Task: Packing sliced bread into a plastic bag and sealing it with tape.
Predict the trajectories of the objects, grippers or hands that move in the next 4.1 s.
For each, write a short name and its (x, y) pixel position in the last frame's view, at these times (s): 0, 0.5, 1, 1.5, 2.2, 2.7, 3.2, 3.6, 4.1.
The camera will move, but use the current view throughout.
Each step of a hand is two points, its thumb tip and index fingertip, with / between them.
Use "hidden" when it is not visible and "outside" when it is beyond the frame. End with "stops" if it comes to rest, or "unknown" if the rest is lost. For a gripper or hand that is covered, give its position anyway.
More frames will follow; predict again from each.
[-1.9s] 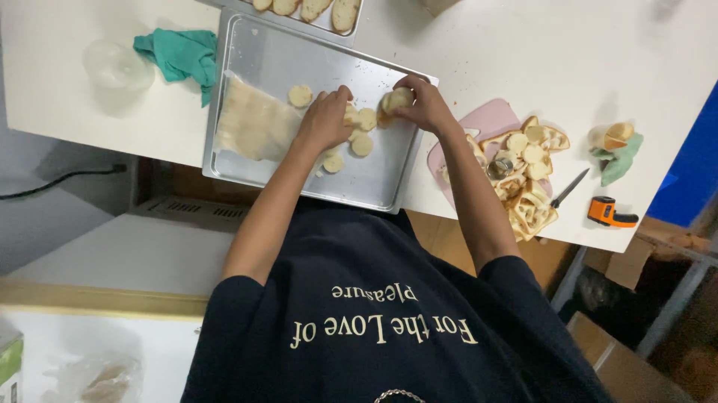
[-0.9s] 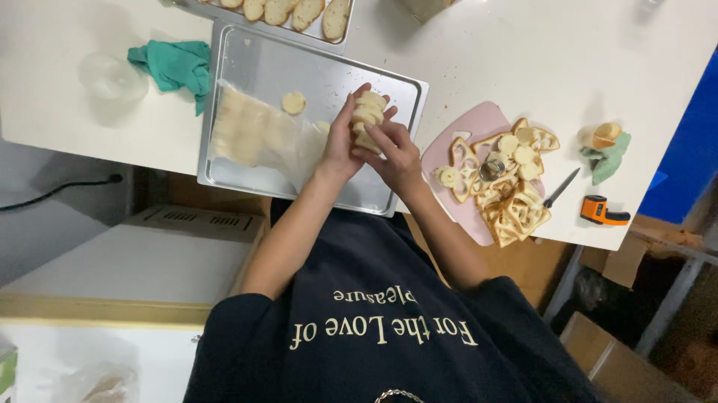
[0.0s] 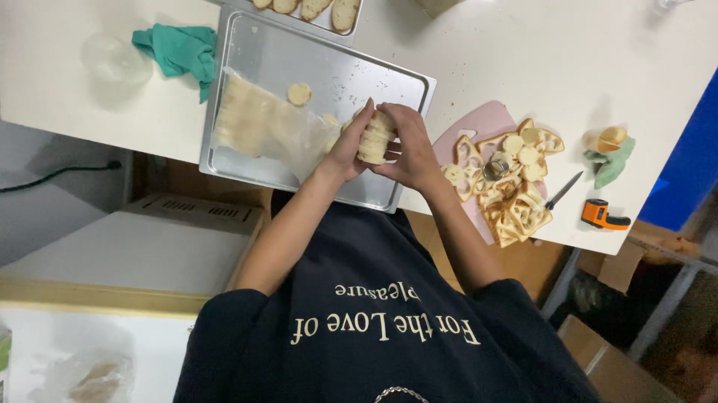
clear plastic bag of bread rounds: (264, 122) (264, 122) (264, 122) (264, 122) (250, 123) (234, 128) (235, 129) (238, 131) (240, 132)
stack of bread rounds: (376, 137) (376, 137) (375, 140) (375, 143) (318, 165) (295, 158) (294, 170) (293, 164) (280, 168)
left hand: (364, 101)/(396, 117) (359, 98)/(397, 120) (361, 102)/(395, 119) (363, 103)/(389, 124) (296, 180)/(290, 181) (291, 186)/(289, 186) (281, 187)/(277, 188) (291, 193)/(283, 189) (286, 193)/(280, 196)
right hand: (370, 163)/(385, 105) (371, 167)/(386, 107) (370, 167)/(384, 110) (372, 168)/(379, 113) (324, 183)/(311, 150) (305, 176)/(292, 151) (306, 184)/(293, 162) (297, 182)/(289, 146) (284, 187)/(268, 149)

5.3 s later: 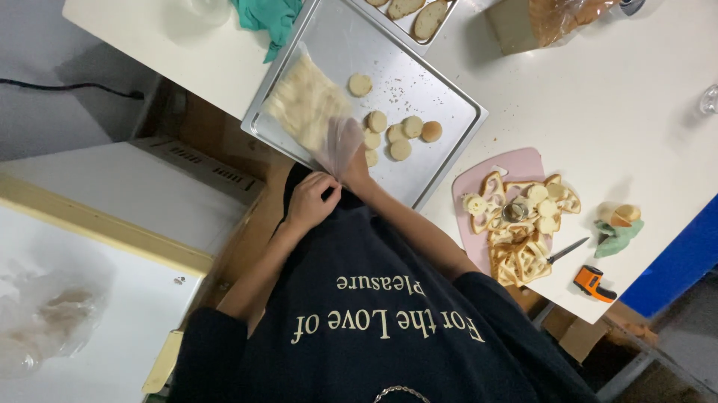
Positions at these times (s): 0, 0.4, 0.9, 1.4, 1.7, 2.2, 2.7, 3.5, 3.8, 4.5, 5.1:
clear plastic bag of bread rounds: (309, 109) (310, 106) (312, 104) (313, 97) stops
stack of bread rounds: hidden hidden hidden hidden (379, 131) (380, 145) (381, 164) (390, 159) (395, 155) (403, 152) (404, 153)
left hand: (338, 187)/(333, 187) (336, 180)/(332, 179) (319, 144)/(323, 153) (317, 147)/(317, 144) (343, 163)/(333, 160) (357, 156)/(353, 136) (359, 160)/(361, 139) (379, 130)/(392, 134) (378, 127)/(402, 133) (393, 124)/(419, 130) (396, 127)/(416, 132)
right hand: (319, 146)/(334, 126) (344, 159)/(347, 136) (343, 135)/(354, 122) (368, 134)/(374, 128) (391, 122)/(389, 104) (386, 151)/(381, 125) (385, 177)/(382, 148) (390, 180)/(401, 150) (388, 176)/(405, 149) (383, 173)/(399, 148) (389, 180)/(420, 128)

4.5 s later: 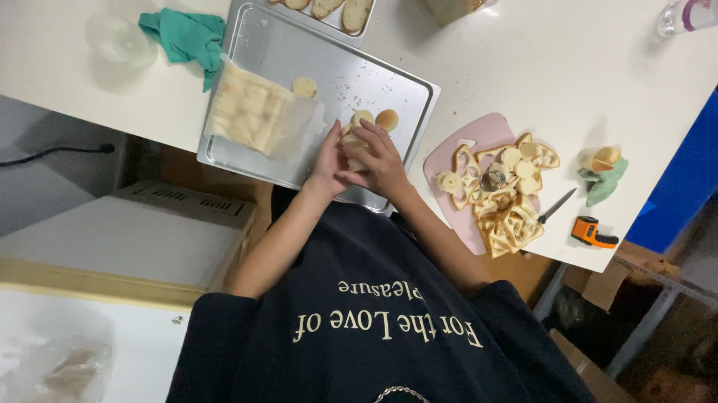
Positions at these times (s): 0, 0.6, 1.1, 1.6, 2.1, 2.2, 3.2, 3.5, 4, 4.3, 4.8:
stack of bread rounds: (355, 149) (355, 149) (356, 153) (355, 150) (354, 154) (355, 153) (365, 157) (347, 157) (305, 141) (294, 125) (302, 114)
left hand: (338, 123)/(366, 123) (343, 125)/(365, 125) (342, 118)/(370, 130) (350, 132)/(366, 129) (330, 123)/(369, 134) (333, 119)/(371, 133) (346, 146)/(374, 147) (302, 157)/(282, 148) (291, 159)/(289, 153) (298, 163)/(289, 165) (313, 175)/(307, 176)
right hand: (337, 174)/(345, 147) (343, 180)/(358, 123) (352, 177)/(354, 130) (350, 173)/(358, 124) (353, 180)/(353, 128) (351, 178)/(355, 129) (353, 177)/(363, 129) (344, 181)/(342, 138) (300, 160)/(299, 122) (296, 147)/(305, 112) (311, 126)/(319, 94)

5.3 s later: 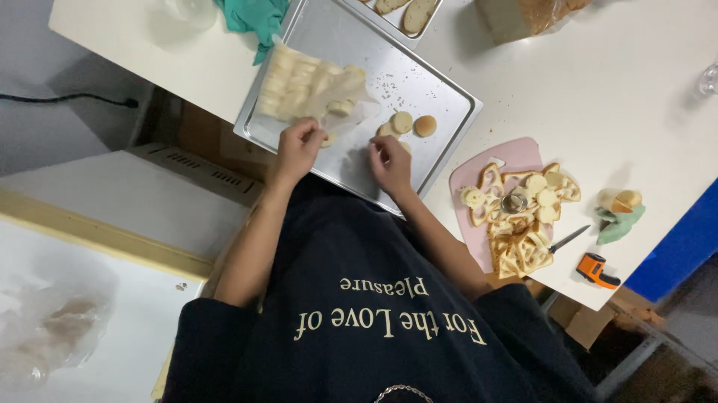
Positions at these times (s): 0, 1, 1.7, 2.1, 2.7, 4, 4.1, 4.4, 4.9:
short stack of bread rounds: (404, 127) (421, 134) (419, 156) (401, 151) (399, 142) (400, 156) (398, 158) (395, 161) (338, 151)
left hand: (324, 132)/(318, 140) (404, 131)/(411, 114) (389, 155)/(399, 120) (390, 154)/(389, 137) (389, 127)/(400, 124) (404, 127)/(417, 141) (408, 137)/(415, 146) (380, 165)/(378, 168) (329, 162)/(325, 166)
right hand: (371, 146)/(372, 141) (424, 139)/(431, 116) (413, 167)/(420, 146) (406, 169)/(413, 149) (397, 164)/(415, 128) (397, 176)/(420, 133) (396, 177)/(414, 135) (393, 182)/(400, 148) (346, 166)/(333, 144)

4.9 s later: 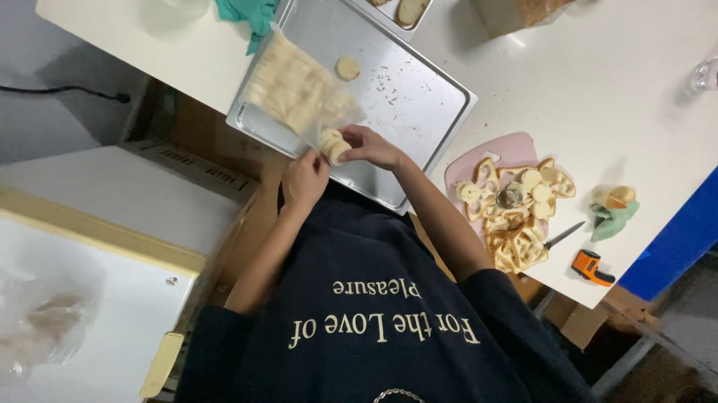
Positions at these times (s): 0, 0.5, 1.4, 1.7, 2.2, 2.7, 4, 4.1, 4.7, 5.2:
clear plastic bag of bread rounds: (296, 90) (296, 91) (290, 108) (291, 113) (295, 109) (420, 121) outside (686, 17) (392, 154) (383, 141)
short stack of bread rounds: (333, 146) (329, 142) (325, 131) hidden hidden hidden hidden hidden hidden hidden
left hand: (324, 156)/(319, 160) (313, 156)/(310, 162) (331, 172)/(325, 177) (329, 172)/(324, 177) (317, 165)/(311, 165) (349, 71)/(367, 87) unknown
right hand: (341, 161)/(328, 139) (328, 156)/(332, 137) (317, 149)/(324, 130) (327, 155)/(332, 140) (357, 116)/(362, 107) (521, 188)/(526, 122) outside outside (439, 121)/(429, 128) (429, 110)/(424, 116)

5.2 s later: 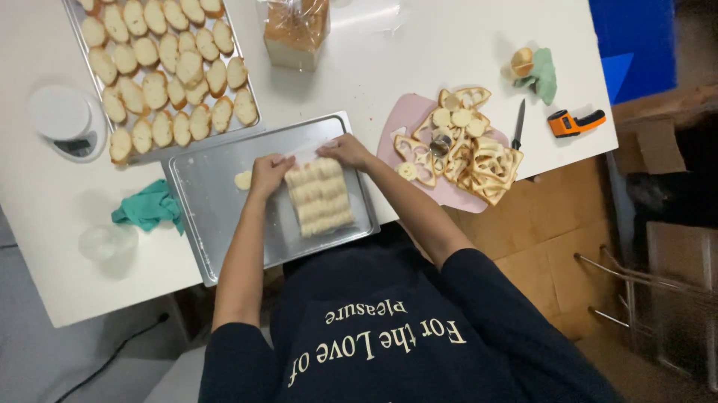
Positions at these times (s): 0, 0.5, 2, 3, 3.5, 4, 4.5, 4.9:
clear plastic bag of bread rounds: (319, 194) (321, 189) (293, 196) (293, 196) hidden hidden hidden hidden
left hand: (294, 159)/(291, 163) (275, 151)/(275, 152) (578, 270)/(579, 271) (643, 148)/(635, 146) (631, 155)/(620, 163) outside outside outside
right hand: (317, 151)/(321, 155) (336, 132)/(335, 133) (633, 327)/(608, 320) outside outside outside outside outside

